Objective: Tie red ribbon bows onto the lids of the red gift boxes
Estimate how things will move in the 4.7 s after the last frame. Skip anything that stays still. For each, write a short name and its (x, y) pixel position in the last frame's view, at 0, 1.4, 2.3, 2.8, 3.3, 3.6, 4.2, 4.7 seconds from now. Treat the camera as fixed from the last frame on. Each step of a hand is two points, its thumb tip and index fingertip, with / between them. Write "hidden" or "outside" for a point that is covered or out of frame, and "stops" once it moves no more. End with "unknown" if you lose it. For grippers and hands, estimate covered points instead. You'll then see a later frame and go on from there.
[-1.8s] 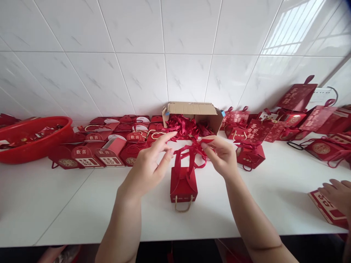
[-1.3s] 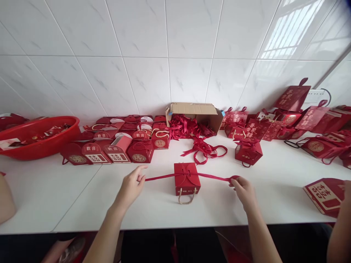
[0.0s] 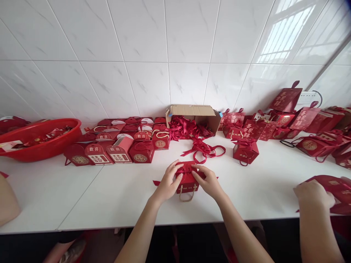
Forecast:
red gift box with gold rope handles: (187, 179) (188, 179) (187, 178) (188, 187) (191, 188) (191, 187) (188, 188) (187, 186)
red satin ribbon: (187, 172) (188, 174) (188, 173) (190, 181) (196, 174) (196, 174) (189, 175) (186, 177)
left hand: (181, 174)/(185, 165) (183, 175)/(179, 177) (181, 169)/(169, 175) (181, 179)/(176, 179) (196, 176)/(190, 163) (189, 171)/(186, 161) (179, 169)/(175, 167) (171, 175)/(168, 175)
right hand: (193, 172)/(191, 166) (198, 169)/(201, 178) (201, 168)/(208, 175) (204, 180)/(214, 188) (205, 174)/(200, 173) (199, 177)/(196, 171) (194, 174)/(191, 179) (192, 175)/(188, 177)

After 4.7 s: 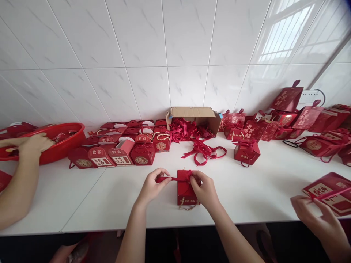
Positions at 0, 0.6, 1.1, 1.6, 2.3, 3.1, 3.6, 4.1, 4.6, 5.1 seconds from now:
red gift box with gold rope handles: (187, 188) (188, 188) (186, 190) (188, 191) (187, 191) (187, 196) (185, 197) (185, 196) (184, 196) (184, 199)
red satin ribbon: (186, 179) (194, 171) (188, 175) (188, 175) (188, 174) (188, 188) (185, 188) (180, 189) stops
left hand: (171, 177)/(168, 177) (199, 162)/(202, 162) (184, 179)/(185, 180) (185, 178)/(187, 178) (188, 181)/(189, 179) (184, 185)/(189, 185) (179, 184)/(184, 186) (175, 178)/(179, 181) (175, 176)/(178, 176) (176, 183)/(181, 185)
right hand: (192, 177)/(189, 178) (188, 180)/(192, 187) (190, 179)/(192, 174) (192, 180)/(188, 180) (191, 176)/(187, 183) (197, 179)/(193, 174) (195, 183)/(182, 182) unknown

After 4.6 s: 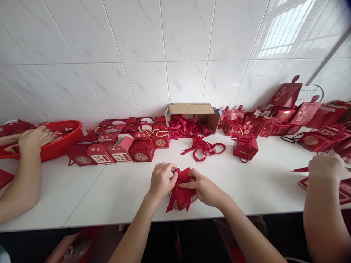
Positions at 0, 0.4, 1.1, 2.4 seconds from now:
red satin ribbon: (181, 183) (181, 184) (182, 185) (189, 184)
left hand: (174, 172)/(178, 171) (176, 179)/(181, 180) (177, 187)/(176, 184) (186, 182)/(179, 185)
right hand: (195, 184)/(178, 188) (195, 184)/(179, 192) (191, 182)/(187, 181) (198, 177)/(199, 179)

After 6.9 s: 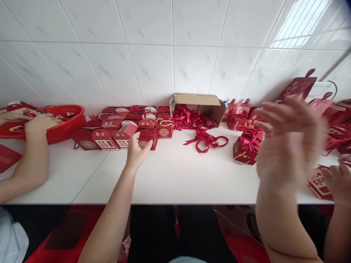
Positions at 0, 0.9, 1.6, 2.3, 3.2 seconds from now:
red gift box with red cord handles: (146, 140) (178, 145) (181, 144) stops
bunch of loose red ribbons: (206, 140) (206, 138) (208, 136) (210, 134) (210, 132)
left hand: (150, 141)/(140, 131) (172, 150)/(167, 138) (166, 149)/(163, 137) (168, 138)/(166, 135) (173, 132)/(167, 121)
right hand: (257, 132)/(265, 107) (199, 152)/(199, 147) (195, 140)/(197, 137) (196, 132)/(201, 128) (187, 132)/(194, 122)

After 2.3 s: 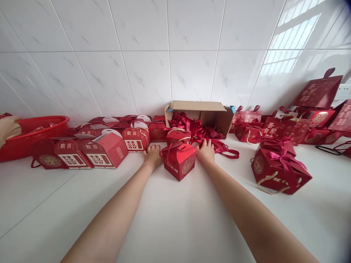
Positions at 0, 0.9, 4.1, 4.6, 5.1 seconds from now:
bunch of loose red ribbons: (218, 147) (218, 145) (201, 153) (209, 151) (206, 152)
left hand: (163, 153)/(161, 149) (170, 145)/(163, 131) unknown
right hand: (199, 145)/(205, 140) (188, 145)/(196, 133) (202, 151)/(204, 150) (208, 145)/(209, 145) (206, 147)/(207, 147)

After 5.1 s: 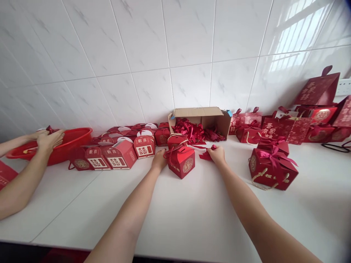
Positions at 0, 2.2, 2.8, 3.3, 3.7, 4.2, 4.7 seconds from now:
red gift box with red cord handles: (181, 161) (181, 161) (181, 161) (181, 161) (181, 161) (182, 163) (186, 168)
bunch of loose red ribbons: (208, 153) (203, 144) (200, 153) (202, 155) (200, 153) (199, 157) (199, 157)
left hand: (171, 154)/(169, 150) (155, 149)/(156, 149) (160, 145)/(164, 145) (158, 142)/(165, 144) (161, 144)/(166, 146) (170, 153)/(169, 160) (173, 161)/(168, 169)
right hand: (207, 148)/(208, 148) (208, 152)/(210, 155) (206, 153)/(209, 155) (204, 150)/(206, 150) (206, 153)/(207, 153) (200, 155)/(205, 154) (177, 137)/(175, 138)

